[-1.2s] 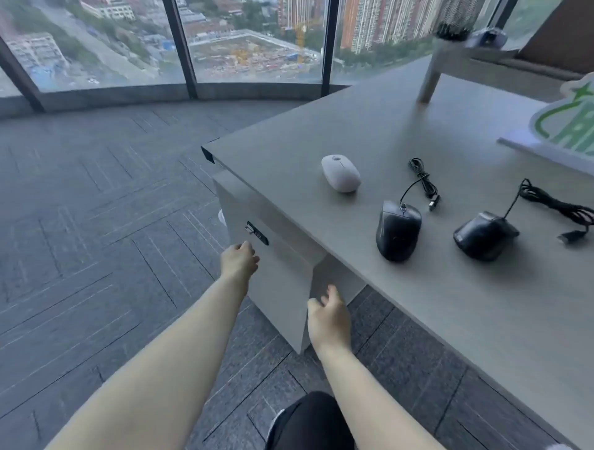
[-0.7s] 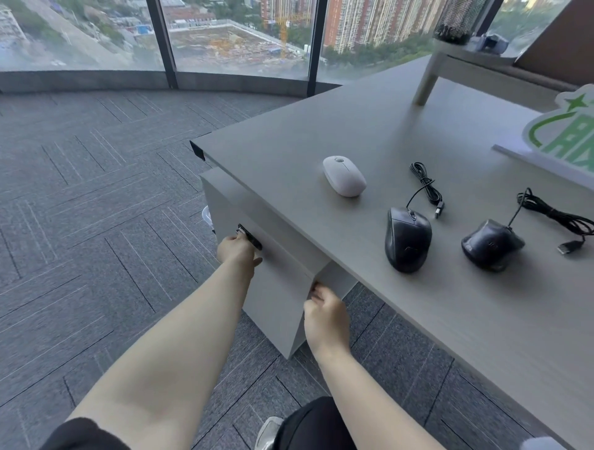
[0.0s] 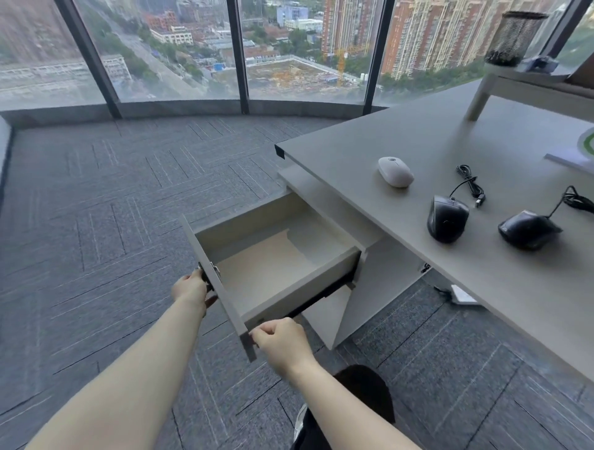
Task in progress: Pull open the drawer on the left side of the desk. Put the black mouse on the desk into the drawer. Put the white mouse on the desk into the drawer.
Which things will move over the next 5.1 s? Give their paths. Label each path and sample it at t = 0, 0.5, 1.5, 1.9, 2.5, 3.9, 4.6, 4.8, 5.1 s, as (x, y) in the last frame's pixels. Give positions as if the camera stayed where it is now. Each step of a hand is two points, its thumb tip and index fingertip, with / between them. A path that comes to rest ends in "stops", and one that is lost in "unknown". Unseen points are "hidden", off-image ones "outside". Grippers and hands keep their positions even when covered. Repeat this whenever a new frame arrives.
black wired mouse: (448, 219) (448, 219) (469, 150) (305, 107) (251, 258) hidden (251, 282) stops
angular black wired mouse: (529, 230) (529, 230) (565, 178) (408, 122) (300, 255) hidden (297, 257) stops
rounded white wireless mouse: (395, 172) (395, 172) (395, 172) (395, 172) (395, 172) hidden (280, 195) (221, 225) (216, 241)
flat white wireless mouse: hidden hidden outside hidden hidden outside (321, 214) (273, 234) (266, 264)
left hand: (202, 271)/(205, 270) (182, 257)/(179, 257) (481, 164)/(466, 130) (321, 121)/(305, 81) (258, 263)/(244, 251) (426, 185)/(420, 177) (277, 213)/(270, 196) (230, 246)/(226, 238) (223, 278)/(220, 268)
right hand: (256, 331)/(262, 350) (269, 303)/(260, 299) (542, 189)/(547, 170) (393, 141)/(404, 93) (285, 259)/(292, 244) outside (312, 217)/(318, 203) (265, 238)/(271, 228) (259, 269)/(270, 263)

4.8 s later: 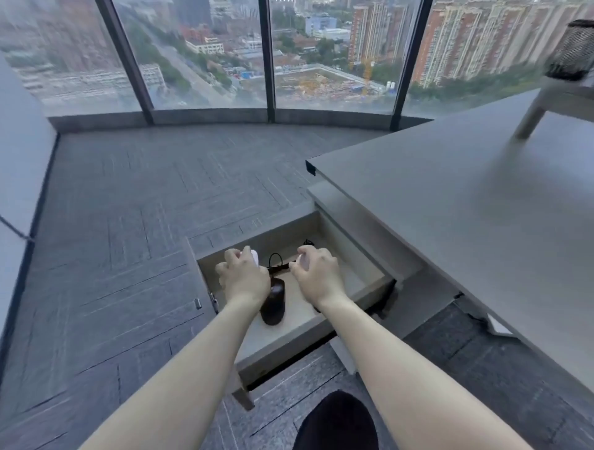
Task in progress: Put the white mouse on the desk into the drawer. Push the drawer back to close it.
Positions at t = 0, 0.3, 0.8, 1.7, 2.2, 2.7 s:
gray desk drawer: (286, 302) (286, 302) (286, 302) (305, 279) (333, 257) (348, 251)
rounded white wireless mouse: (252, 259) (248, 284) (236, 361) (236, 361) hidden hidden
flat white wireless mouse: (303, 262) (292, 289) (305, 292) (332, 299) hidden hidden
left hand: (255, 268)/(251, 258) (246, 299)/(243, 287) (228, 272)/(231, 253) (259, 313)/(274, 296) (334, 275)/(332, 256) (353, 257)/(353, 247)
right hand: (293, 262)/(299, 251) (283, 292)/(295, 285) (269, 306)/(267, 309) (287, 355)/(303, 353) (364, 303)/(402, 297) (389, 286)/(401, 290)

